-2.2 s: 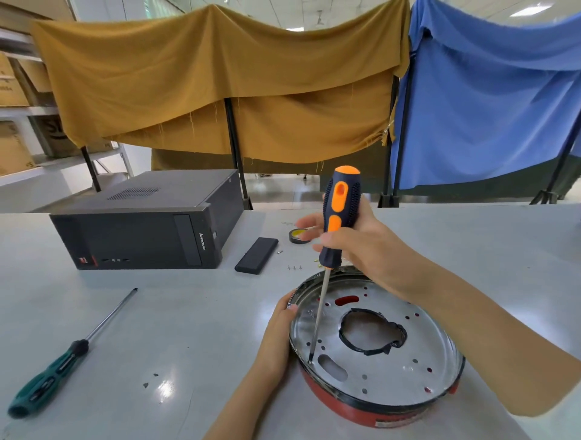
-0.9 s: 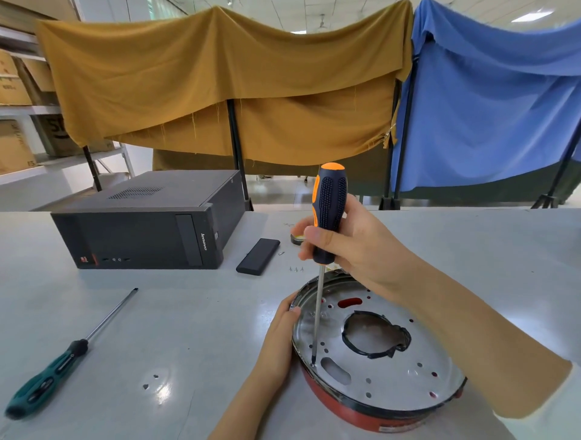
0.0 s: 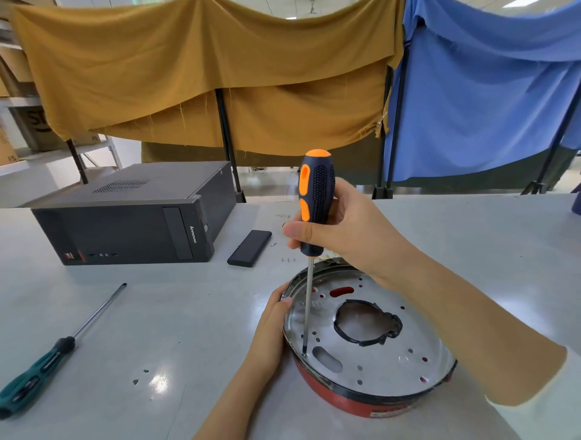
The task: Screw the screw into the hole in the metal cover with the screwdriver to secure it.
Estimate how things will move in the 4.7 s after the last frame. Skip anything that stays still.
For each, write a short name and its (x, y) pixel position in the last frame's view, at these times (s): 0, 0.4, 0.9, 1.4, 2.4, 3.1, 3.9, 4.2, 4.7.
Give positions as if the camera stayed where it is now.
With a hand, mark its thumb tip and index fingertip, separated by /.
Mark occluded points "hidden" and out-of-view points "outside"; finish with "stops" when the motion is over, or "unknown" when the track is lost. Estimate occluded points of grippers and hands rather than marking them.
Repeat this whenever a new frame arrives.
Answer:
orange and navy screwdriver: (312, 241) (312, 242) (310, 245) (310, 243) (317, 243) (319, 245) (321, 245) (321, 242) (330, 231)
left hand: (294, 295)/(301, 287) (293, 296)/(304, 292) (293, 297)/(302, 287) (294, 296)/(302, 286) (293, 298)/(304, 286) (291, 302)/(303, 290) (283, 292)/(294, 298) (289, 313)/(296, 318) (288, 303)/(293, 310)
right hand: (284, 225)/(298, 201) (284, 227)/(302, 198) (279, 231)/(292, 204) (286, 228)/(299, 195) (287, 219)/(289, 193) (288, 209)/(283, 193) (290, 203)/(306, 203) (289, 201)/(304, 200) (309, 196)/(312, 191)

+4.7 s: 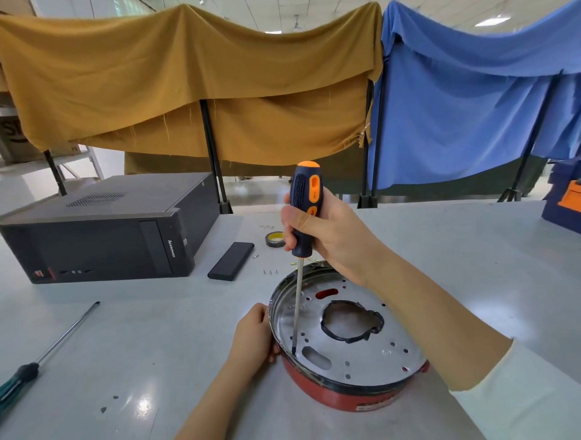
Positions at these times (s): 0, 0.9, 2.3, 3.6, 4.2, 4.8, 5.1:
orange and navy screwdriver: (303, 245) (293, 249) (300, 245) (293, 252) (287, 251) (297, 248) (286, 250)
right hand: (282, 210)/(285, 205) (282, 232)/(270, 199) (268, 205)/(285, 203) (263, 200)/(278, 206) (255, 199)/(271, 204) (268, 194)/(287, 203) (255, 208)/(251, 202)

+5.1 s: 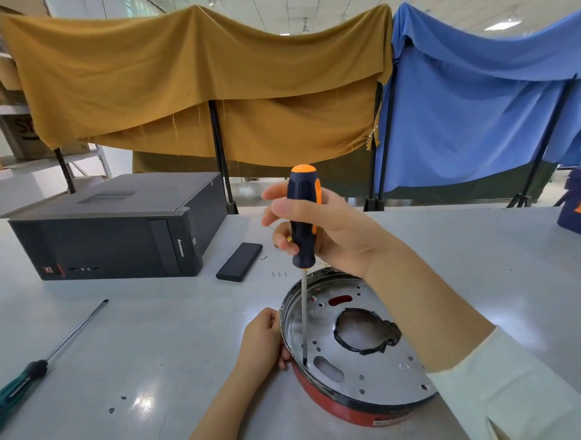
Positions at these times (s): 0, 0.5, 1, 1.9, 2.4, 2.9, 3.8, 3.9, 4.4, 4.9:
orange and navy screwdriver: (304, 252) (308, 249) (313, 251) (308, 255) (307, 253) (309, 256) (318, 256) (315, 254) (314, 259) (313, 258)
red round base with metal cover: (366, 343) (366, 343) (366, 343) (369, 349) (370, 354) (371, 358) (370, 349) (368, 348) (373, 357) (367, 349)
left hand: (277, 319)/(283, 330) (278, 320)/(283, 331) (276, 322)/(283, 330) (278, 325)/(289, 332) (281, 323)/(286, 333) (284, 330)/(290, 330) (279, 324)/(276, 332) (280, 325)/(282, 332) (281, 320)/(281, 333) (278, 320)/(280, 333)
right hand: (273, 208)/(269, 202) (277, 199)/(283, 207) (281, 197)/(290, 198) (270, 202)/(289, 212) (276, 191)/(283, 180) (283, 192)/(302, 207) (301, 187)/(314, 204) (286, 191)/(296, 200) (290, 202)/(314, 218) (279, 207)/(304, 224)

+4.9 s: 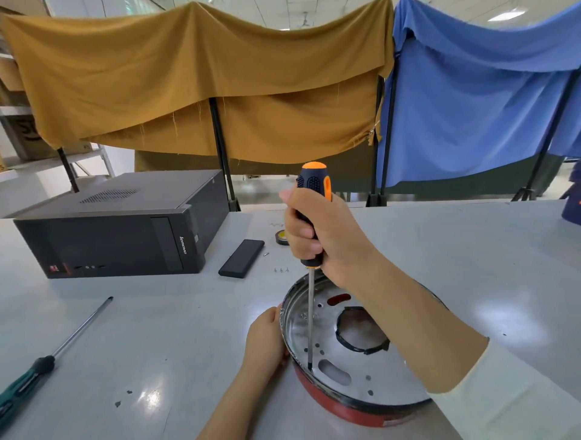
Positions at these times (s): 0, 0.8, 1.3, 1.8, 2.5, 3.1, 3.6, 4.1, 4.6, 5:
orange and navy screwdriver: (312, 253) (312, 252) (377, 226) (367, 263) (364, 287) (358, 286) (355, 260) (335, 265) (349, 277) (347, 295)
red round base with metal cover: (369, 343) (372, 346) (371, 346) (371, 344) (356, 345) (356, 345) (356, 345) (356, 345) (356, 345) (349, 338)
small silver screw: hidden hidden hidden hidden hidden (273, 254) (308, 275) (317, 291) (338, 306) (346, 328)
left hand: (280, 315)/(282, 328) (283, 312)/(286, 327) (281, 316)/(288, 332) (282, 309)/(288, 331) (287, 266)/(287, 261) (286, 262)/(288, 267) (304, 276)/(306, 279) (317, 292)/(317, 290) (283, 298)/(264, 269) (271, 316)/(282, 279)
right hand: (278, 203)/(303, 219) (280, 186)/(302, 208) (394, 169)/(371, 208) (353, 290)/(357, 273) (368, 307)/(353, 295) (363, 308)/(346, 294) (337, 291)/(348, 265) (319, 295)/(329, 272) (342, 305)/(345, 285) (349, 328)/(342, 307)

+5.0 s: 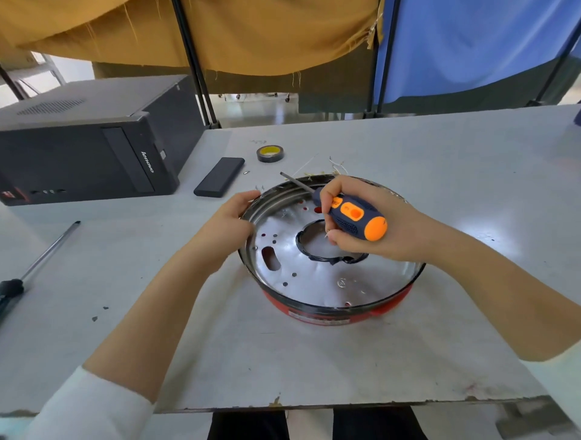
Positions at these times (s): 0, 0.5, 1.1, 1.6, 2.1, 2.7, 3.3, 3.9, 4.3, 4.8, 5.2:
orange and navy screwdriver: (329, 201) (320, 189) (219, 204) (230, 234) (233, 237) (242, 240) (254, 251) (253, 248) (251, 248) (248, 252) (237, 249)
red round base with metal cover: (332, 249) (334, 252) (334, 252) (332, 252) (330, 251) (340, 243) (352, 232) (352, 234) (352, 239) (353, 241) (355, 249)
left hand: (249, 232)/(260, 193) (283, 141)/(304, 173) (233, 172)/(240, 183) (263, 201)/(267, 218) (265, 198)/(267, 222) (259, 191)/(274, 224) (273, 203)/(274, 244) (271, 203)/(276, 236) (271, 211)/(276, 235) (270, 218)/(270, 240) (261, 199)/(265, 228)
right hand: (330, 235)/(323, 213) (323, 233)/(302, 205) (316, 244)/(308, 253) (316, 252)/(304, 255) (309, 284)/(297, 258) (300, 261)/(299, 234) (306, 242)/(311, 211) (300, 244)/(304, 215) (300, 247)/(301, 217) (298, 251)/(298, 223) (300, 263)/(301, 234)

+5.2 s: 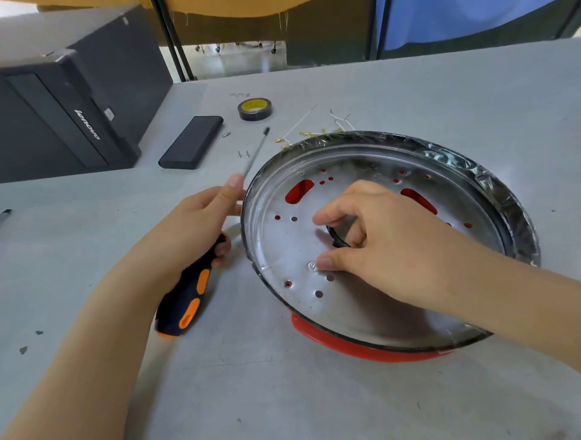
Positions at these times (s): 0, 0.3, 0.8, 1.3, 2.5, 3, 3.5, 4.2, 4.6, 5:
orange and navy screwdriver: (214, 243) (218, 227) (229, 237) stops
small silver screw: hidden hidden hidden (278, 248) (285, 282) (288, 284) stops
left hand: (243, 170)/(252, 211) (248, 163)/(258, 183) (262, 179)/(263, 210) (264, 178)/(260, 212) (264, 179)/(256, 214) (266, 182)/(256, 216) stops
right hand: (304, 262)/(302, 219) (300, 242)/(293, 220) (275, 262)/(278, 265) (279, 257)/(281, 254) (285, 277)/(287, 287) (278, 283)/(290, 283) (285, 280)/(295, 285) (279, 275)/(295, 279) (283, 276)/(294, 276) (285, 268)/(296, 282)

